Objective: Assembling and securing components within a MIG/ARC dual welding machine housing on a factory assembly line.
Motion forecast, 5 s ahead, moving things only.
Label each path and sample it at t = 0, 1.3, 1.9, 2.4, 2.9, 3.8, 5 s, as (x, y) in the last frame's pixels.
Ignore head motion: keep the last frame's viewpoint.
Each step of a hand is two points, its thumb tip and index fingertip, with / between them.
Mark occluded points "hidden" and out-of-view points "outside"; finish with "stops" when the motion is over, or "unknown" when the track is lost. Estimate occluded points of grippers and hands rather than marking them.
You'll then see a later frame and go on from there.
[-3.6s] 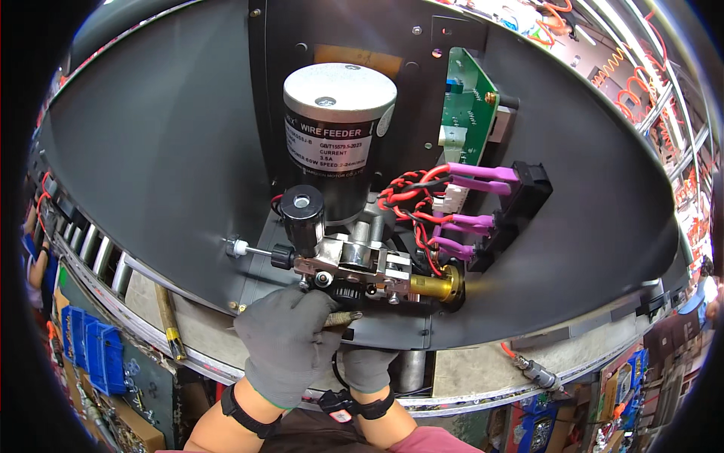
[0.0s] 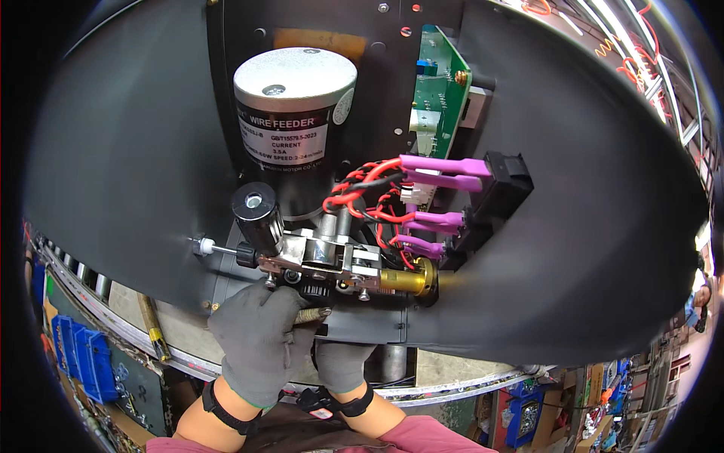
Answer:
thin metal pick tool with wrapped handle: (311, 315) (292, 393) (290, 356) (289, 329) (290, 323) (299, 324) (296, 320)
left hand: (309, 318)/(304, 304) (320, 366)/(305, 361) (342, 341)/(339, 316) (333, 334)/(333, 335) (331, 356)/(332, 340) (338, 339)/(345, 337) (330, 357)/(334, 339)
right hand: (325, 327)/(336, 313) (323, 318)/(332, 311) (362, 309)/(341, 293) (350, 313)/(334, 293) (338, 315)/(331, 303) (350, 311)/(343, 302) (356, 319)/(347, 300)

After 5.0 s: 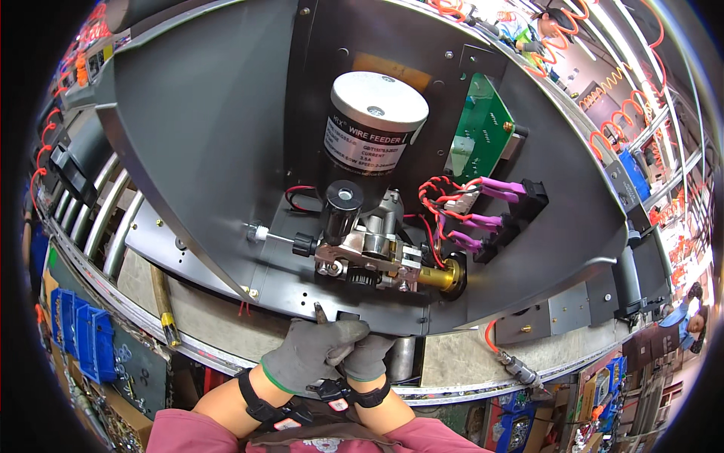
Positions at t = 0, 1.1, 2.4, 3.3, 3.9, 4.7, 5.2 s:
thin metal pick tool with wrapped handle: (320, 314) (321, 312) (318, 310) (323, 311) (305, 316) (287, 385) (120, 412)
left hand: (349, 350)/(355, 334) (348, 355)/(358, 334) (348, 327)/(338, 340) (356, 326)/(351, 336) (347, 301)/(335, 326) (314, 376)/(324, 349) (207, 416)/(147, 321)
right hand: (372, 318)/(364, 301) (385, 320)/(365, 297) (388, 309)/(352, 300) (388, 313)/(363, 292) (391, 302)/(381, 285) (373, 294)/(376, 278) (383, 290)/(380, 283)

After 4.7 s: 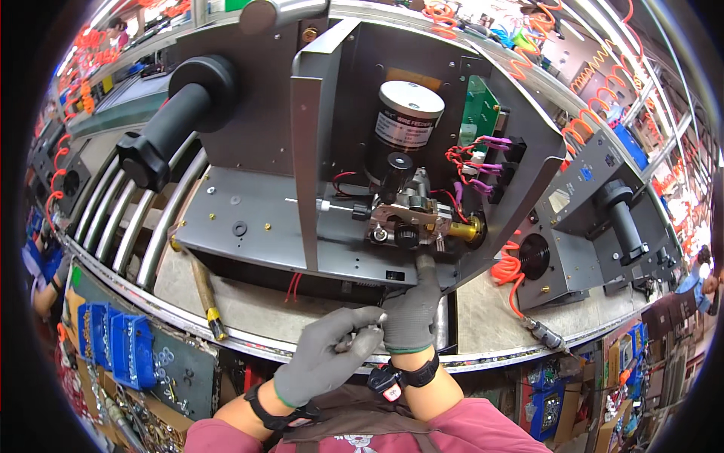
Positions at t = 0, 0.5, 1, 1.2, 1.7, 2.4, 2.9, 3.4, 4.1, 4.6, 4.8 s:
thin metal pick tool with wrapped handle: (353, 336) (214, 331) (229, 249) (235, 226) (249, 186) stops
flat silver washer: (235, 200) (235, 200) (235, 200) (235, 200) (235, 200) (235, 200) (235, 200) hidden hidden (410, 251) hidden
left hand: (370, 336)/(375, 312) (291, 361)/(235, 278) (256, 208)/(258, 194) (269, 211)/(276, 190) (244, 248)/(238, 219) (385, 287)/(398, 267) (402, 266)/(410, 243) (224, 233)/(218, 216) (247, 270)/(244, 251) (408, 257)/(408, 260) (402, 242)/(404, 242)
right hand: (409, 265)/(409, 252) (416, 261)/(412, 256) (402, 281)/(405, 257) (398, 288)/(403, 263) (414, 270)/(408, 264) (382, 296)/(382, 276) (390, 286)/(383, 274) (396, 286)/(398, 271) (393, 281)/(396, 267) (407, 268)/(383, 254) (410, 267)/(395, 253)

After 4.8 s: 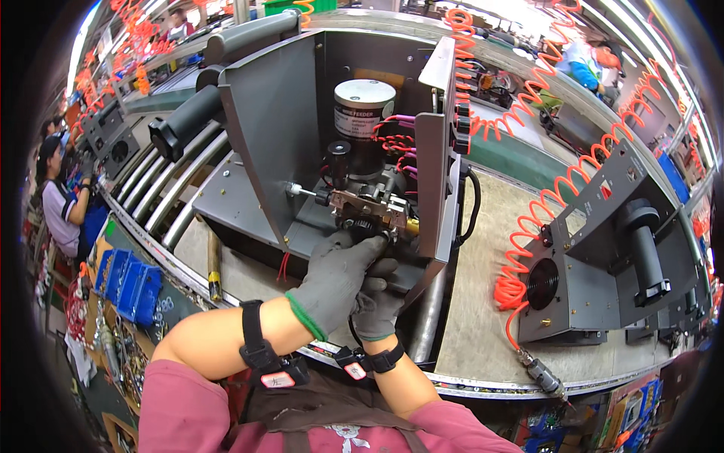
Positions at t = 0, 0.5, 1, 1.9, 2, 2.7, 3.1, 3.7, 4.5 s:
left hand: (376, 236)/(382, 238) (378, 231)/(384, 240) (370, 243)/(372, 250) (222, 186)/(217, 160) (229, 177)/(225, 157) (234, 202)/(238, 192) (369, 238)/(377, 240) (378, 227)/(382, 232) (379, 222)/(387, 228)
right hand: (401, 271)/(385, 252) (397, 270)/(376, 248) (398, 270)/(375, 249) (392, 280)/(400, 262) (404, 283)/(407, 266) (409, 272)/(409, 260) (387, 261)/(380, 242) (400, 258)/(381, 233) (403, 261)/(388, 234)

